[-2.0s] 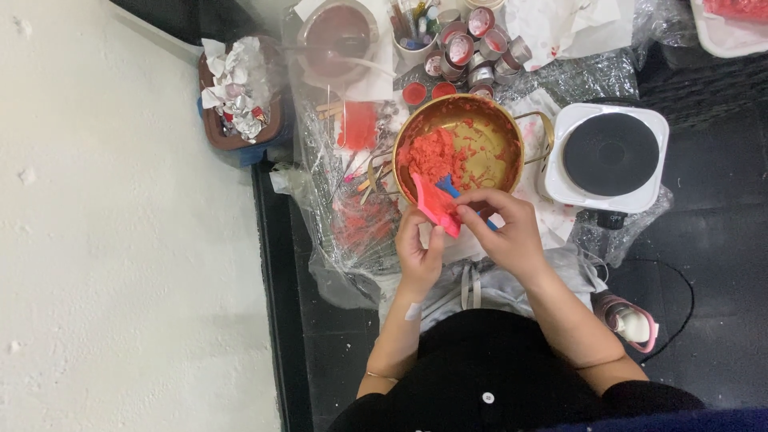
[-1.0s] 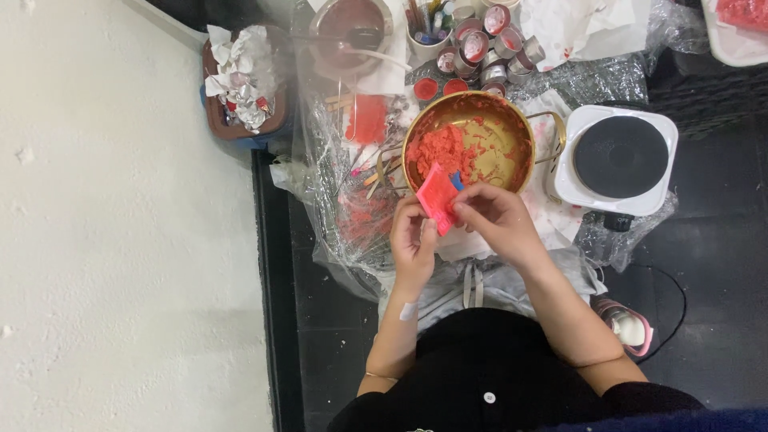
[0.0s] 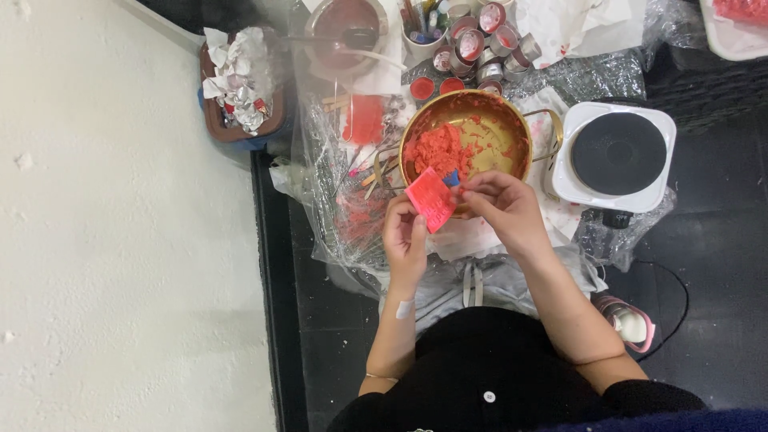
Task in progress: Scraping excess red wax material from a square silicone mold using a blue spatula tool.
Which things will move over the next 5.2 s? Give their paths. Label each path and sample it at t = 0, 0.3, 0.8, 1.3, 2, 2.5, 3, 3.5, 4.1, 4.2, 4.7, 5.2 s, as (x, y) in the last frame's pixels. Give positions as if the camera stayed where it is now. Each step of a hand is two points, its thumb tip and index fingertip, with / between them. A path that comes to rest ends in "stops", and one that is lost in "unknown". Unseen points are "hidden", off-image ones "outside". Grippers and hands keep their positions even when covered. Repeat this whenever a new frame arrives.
pink square silicone mold: (431, 199) (430, 200) (432, 201) (406, 201) (336, 211) (418, 192) (436, 191) (431, 195) stops
left hand: (422, 215)/(421, 211) (423, 216)/(421, 211) (423, 216)/(421, 213) (392, 217)/(391, 212) (322, 227)/(323, 223) (392, 216)/(391, 207) (439, 217)/(412, 187) (435, 217)/(403, 191) (430, 216)/(394, 193) (430, 215)/(394, 192) (440, 214)/(404, 189) (438, 216)/(394, 193)
right hand: (471, 196)/(469, 186) (470, 194)/(474, 169) (474, 190)/(478, 168) (466, 190)/(467, 171) (391, 192)/(387, 181) (445, 198)/(441, 174) (459, 208)/(455, 175) (474, 192)/(464, 195) (464, 199)/(451, 190) (463, 201)/(453, 199) (468, 207)/(457, 200) (460, 209)/(454, 193)

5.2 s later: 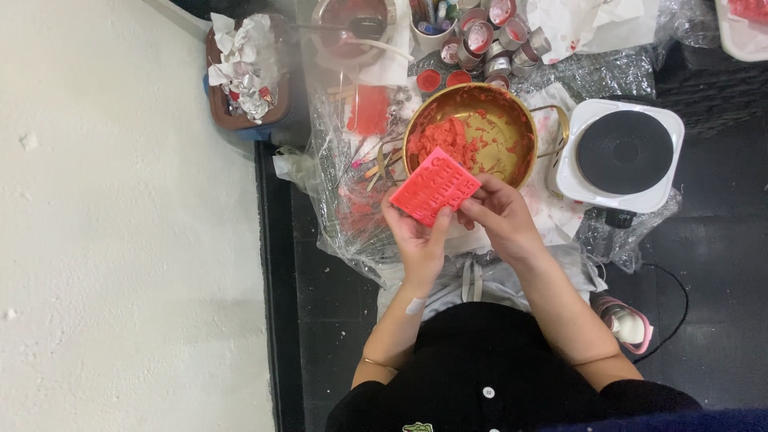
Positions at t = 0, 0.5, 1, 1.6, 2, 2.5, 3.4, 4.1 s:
pink square silicone mold: (434, 186) (449, 187) (465, 189) (468, 190) (468, 190) (463, 187) (461, 181) (475, 176)
left hand: (446, 210)/(402, 185) (444, 204)/(427, 174) (458, 213)/(446, 195) (453, 208)/(447, 195) (456, 213)/(448, 200) (441, 204)/(446, 199) (442, 206)/(445, 202) (423, 200)/(410, 188)
right hand: (467, 204)/(463, 188) (469, 208)/(472, 171) (468, 208)/(479, 168) (465, 213)/(478, 175) (465, 214)/(478, 178) (463, 213)/(477, 177) (465, 204)/(478, 174) (497, 189)/(503, 163)

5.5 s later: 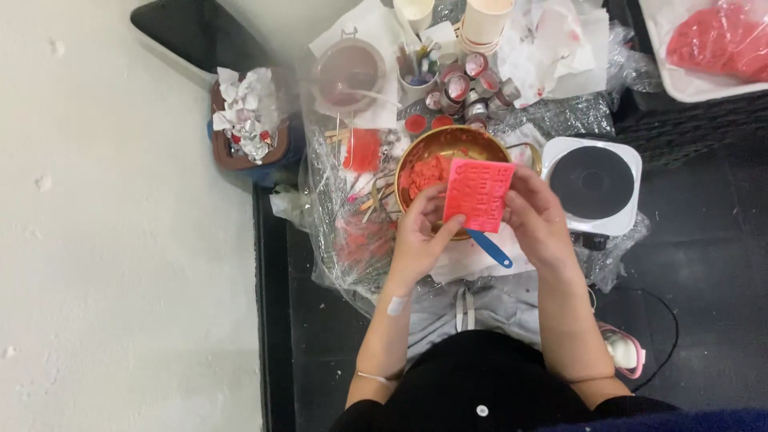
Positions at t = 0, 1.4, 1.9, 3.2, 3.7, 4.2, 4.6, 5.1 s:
pink square silicone mold: (478, 194) (466, 205) (445, 188) (438, 196) (450, 195) (478, 192) stops
left hand: (461, 220)/(449, 187) (437, 217)/(445, 204) (427, 211)/(422, 193) (450, 223)/(414, 188) (456, 222)/(445, 191) (470, 222)/(459, 210) (459, 225)/(463, 210) (461, 228)/(461, 211)
right hand: (512, 195)/(509, 166) (486, 206)/(502, 171) (470, 223)/(480, 169) (475, 220)/(472, 211) (480, 216)/(475, 212) (471, 220)/(472, 212) stops

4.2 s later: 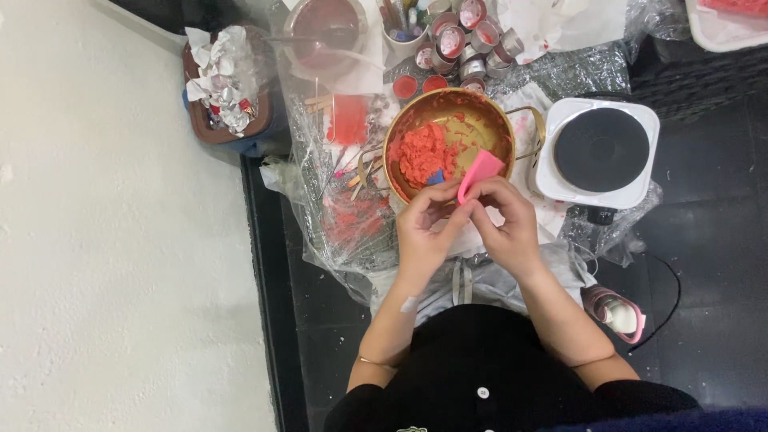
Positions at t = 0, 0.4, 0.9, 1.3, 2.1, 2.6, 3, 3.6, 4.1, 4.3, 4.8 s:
pink square silicone mold: (478, 174) (477, 176) (475, 177) (475, 176) (475, 177) (472, 180) (471, 180) (468, 179) (467, 186) (468, 187) (462, 190)
left hand: (468, 207)/(457, 194) (457, 210)/(461, 193) (459, 212)/(460, 193) (463, 216)/(459, 195) (462, 217)/(452, 197) (462, 211)/(455, 205) (462, 214)/(455, 205) (447, 203)/(447, 199) (439, 204)/(440, 198) (438, 203)/(439, 197) (445, 202)/(449, 200)

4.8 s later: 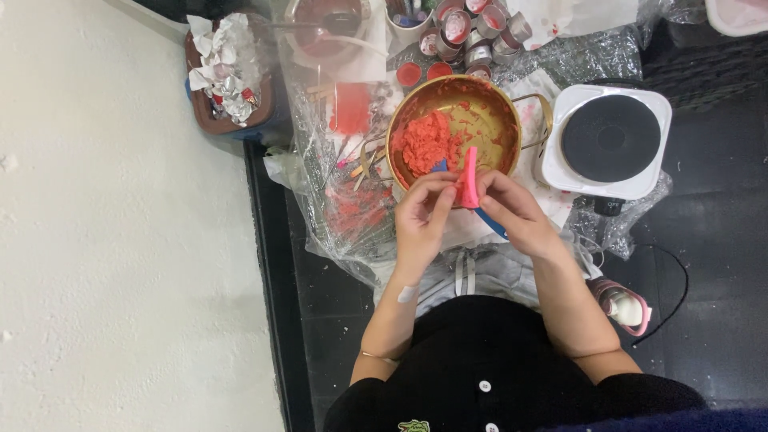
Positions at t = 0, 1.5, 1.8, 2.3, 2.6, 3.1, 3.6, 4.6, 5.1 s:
pink square silicone mold: (468, 179) (482, 148) (485, 166) (480, 175) (475, 171) (475, 167) (472, 169) stops
left hand: (451, 191)/(455, 189) (446, 181)/(433, 170) (481, 191)/(475, 169) (466, 186)/(466, 180) (448, 180)/(453, 176) (378, 208)/(377, 204) (381, 199)/(377, 198) (468, 189)/(463, 181) (441, 179)/(443, 174)
right hand: (481, 201)/(476, 201) (511, 169)/(506, 158) (491, 186)/(487, 176) (485, 191)/(481, 183) (491, 185)/(488, 176) (503, 172)/(498, 164) (500, 172)/(495, 165) (492, 185)/(491, 171) (498, 181)/(497, 169)

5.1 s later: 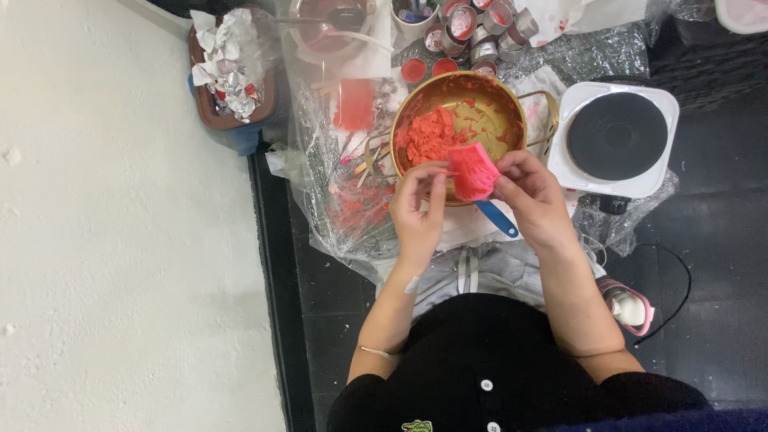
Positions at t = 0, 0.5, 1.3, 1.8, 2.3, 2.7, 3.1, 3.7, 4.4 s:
pink square silicone mold: (473, 172) (480, 163) (482, 163) (479, 156) (480, 156) (473, 163) (478, 160) (484, 163) (487, 153)
left hand: (442, 176)/(443, 172) (442, 173)/(422, 143) (463, 181)/(467, 171) (423, 163)/(430, 154) (466, 177)/(456, 153) (441, 165)/(440, 161) (445, 170)/(445, 160) (472, 181)/(466, 161) (428, 174)/(423, 156)
right hand: (498, 179)/(498, 167) (509, 172)/(511, 155) (495, 178)/(508, 158) (506, 172)/(522, 159) (505, 173)/(519, 161) (500, 178)/(513, 165) (507, 172)/(519, 162) (500, 177)/(513, 163) (524, 160)/(535, 152)

